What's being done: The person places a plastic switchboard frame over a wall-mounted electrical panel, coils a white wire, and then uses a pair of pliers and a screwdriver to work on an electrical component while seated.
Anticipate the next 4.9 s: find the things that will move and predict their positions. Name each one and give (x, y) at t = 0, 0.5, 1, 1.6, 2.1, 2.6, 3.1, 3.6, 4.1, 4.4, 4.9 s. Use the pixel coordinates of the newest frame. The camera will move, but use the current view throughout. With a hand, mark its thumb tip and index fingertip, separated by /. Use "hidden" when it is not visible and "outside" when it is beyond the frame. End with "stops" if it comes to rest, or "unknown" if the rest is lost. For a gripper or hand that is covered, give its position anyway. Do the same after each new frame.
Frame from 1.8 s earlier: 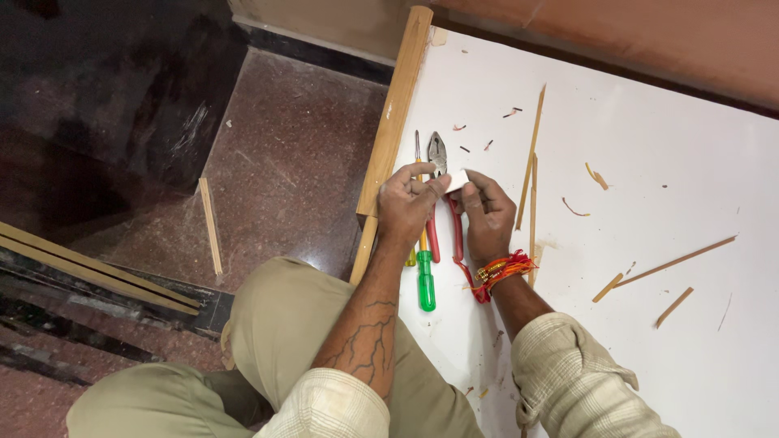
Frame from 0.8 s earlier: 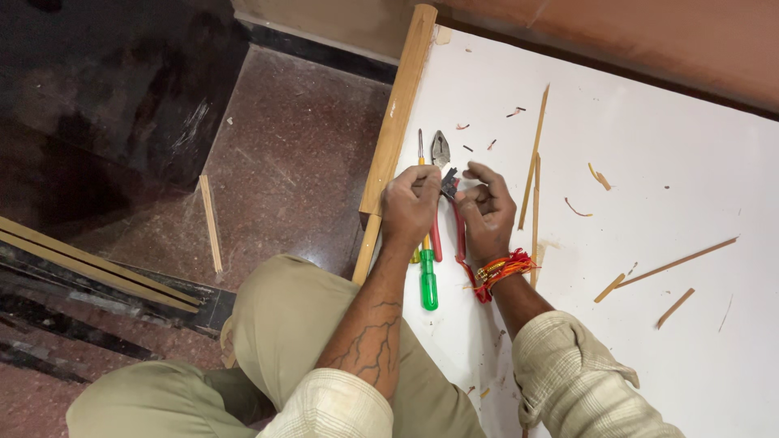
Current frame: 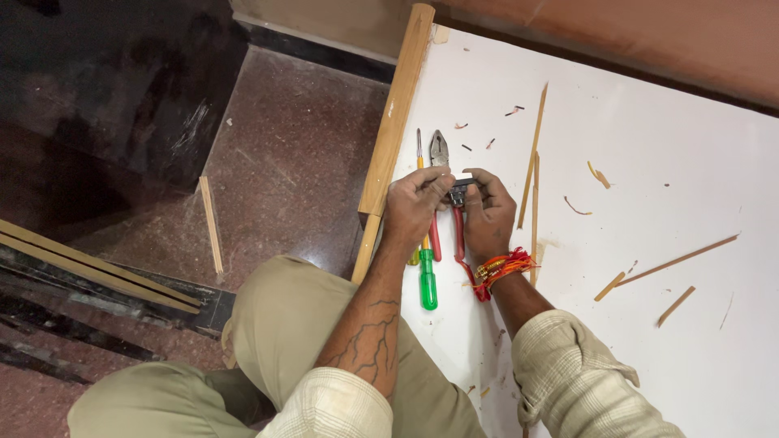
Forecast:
small black and white electrical switch: (460, 186) (461, 184) (450, 182) (446, 178) (446, 176) (449, 176) stops
left hand: (451, 177)/(448, 173) (449, 181)/(447, 173) (439, 167)/(444, 181) (430, 162)/(435, 190) (429, 161)/(435, 189) (436, 163)/(439, 181) (438, 164)/(440, 183) (439, 165)/(439, 185) (440, 167)/(437, 176) (445, 173)/(439, 171) (445, 174)/(438, 174)
right hand: (468, 184)/(466, 174) (470, 183)/(467, 173) (463, 185)/(463, 176) (450, 190)/(458, 168) (445, 192)/(455, 174) (445, 192)/(454, 176) (446, 191)/(456, 178) (448, 192)/(454, 180) (456, 187)/(461, 174) stops

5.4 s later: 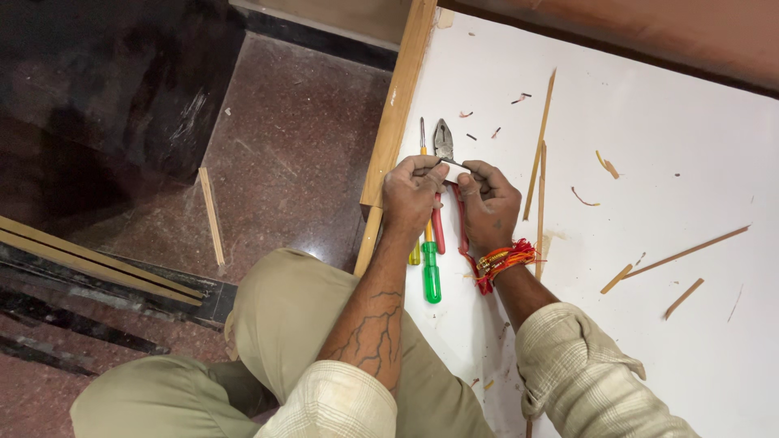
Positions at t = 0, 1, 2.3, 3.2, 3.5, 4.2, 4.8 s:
right hand: (461, 174)/(464, 165) (459, 183)/(462, 164) (470, 171)/(465, 164) (471, 172)/(465, 167) (472, 173)/(466, 167) (476, 168)/(468, 158) (457, 182)/(472, 150)

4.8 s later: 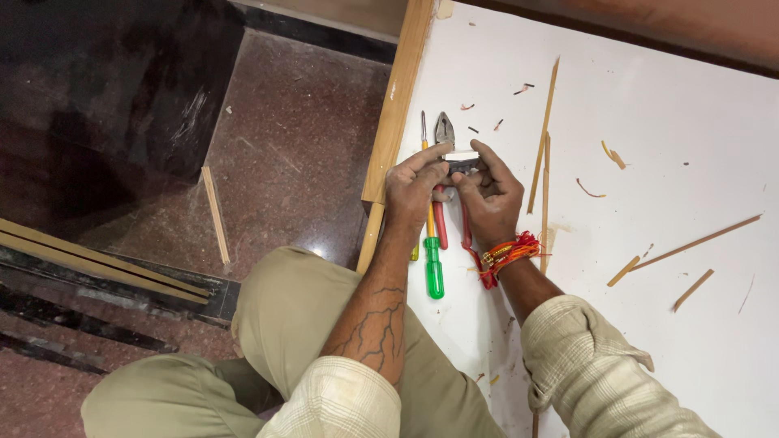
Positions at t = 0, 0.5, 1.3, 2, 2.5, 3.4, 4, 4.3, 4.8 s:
right hand: (457, 177)/(472, 145) (453, 178)/(472, 145) (463, 175)/(470, 145) (466, 174)/(471, 144) (455, 178)/(472, 145) (461, 175)/(471, 143) (473, 174)/(473, 143) (471, 177)/(473, 143) (469, 188)/(472, 144)

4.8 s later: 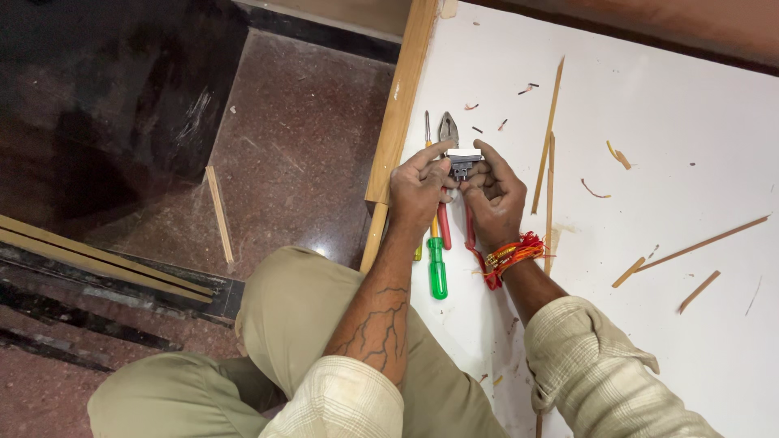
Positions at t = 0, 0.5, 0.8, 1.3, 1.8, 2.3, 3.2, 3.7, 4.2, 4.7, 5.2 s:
left hand: (449, 162)/(453, 143) (447, 157)/(451, 147) (441, 153)/(452, 158) (442, 148)/(451, 161) (447, 161)/(449, 143) (442, 167)/(442, 143) (443, 167)/(440, 147) (446, 165)/(445, 156) (445, 165)/(445, 150) (448, 169)/(447, 156) (447, 169)/(447, 156)
right hand: (473, 188)/(475, 144) (468, 179)/(473, 149) (468, 175)/(471, 148) (468, 170)/(466, 164) (469, 167)/(471, 150) (465, 170)/(470, 150) (468, 170)/(470, 152) (473, 168)/(470, 157) (468, 169)/(468, 167) stops

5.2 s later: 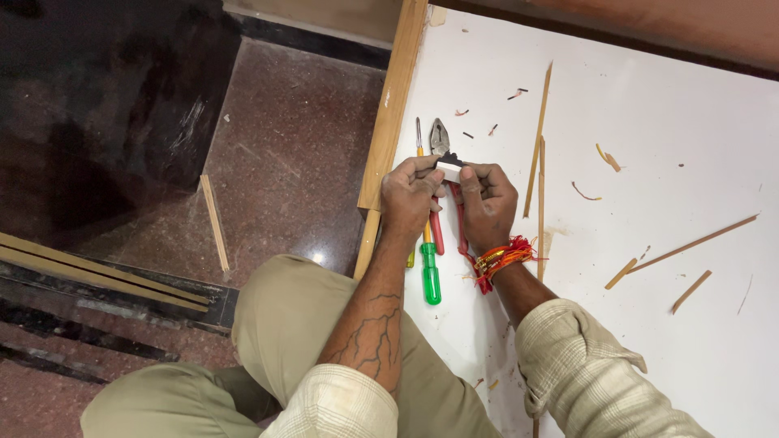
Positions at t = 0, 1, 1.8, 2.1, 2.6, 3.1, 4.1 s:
left hand: (440, 173)/(440, 160) (441, 172)/(441, 161) (445, 163)/(441, 162) (442, 168)/(440, 160) (437, 175)/(441, 160) (437, 166)/(439, 160) (452, 162)/(448, 159)
right hand: (465, 170)/(461, 175) (465, 170)/(463, 175) (460, 172)/(460, 174) (458, 176)/(461, 169) (459, 174)/(461, 163) (450, 181)/(466, 157) (473, 169)/(456, 186)

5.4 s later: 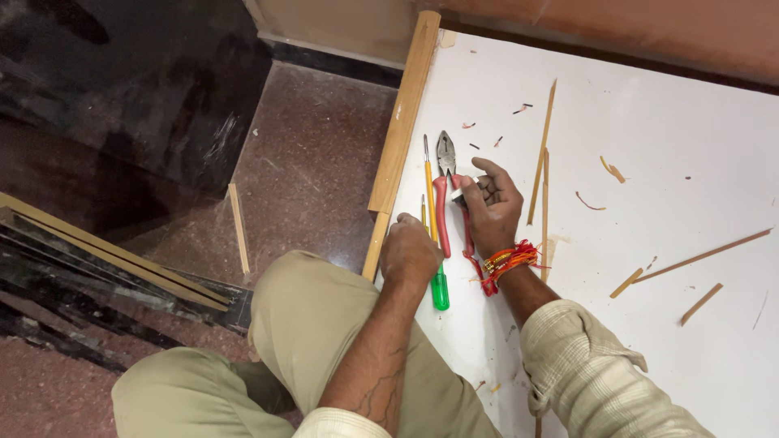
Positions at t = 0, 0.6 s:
left hand: (435, 245)/(405, 226) (449, 259)/(410, 229)
right hand: (465, 180)/(472, 163) (431, 186)/(472, 168)

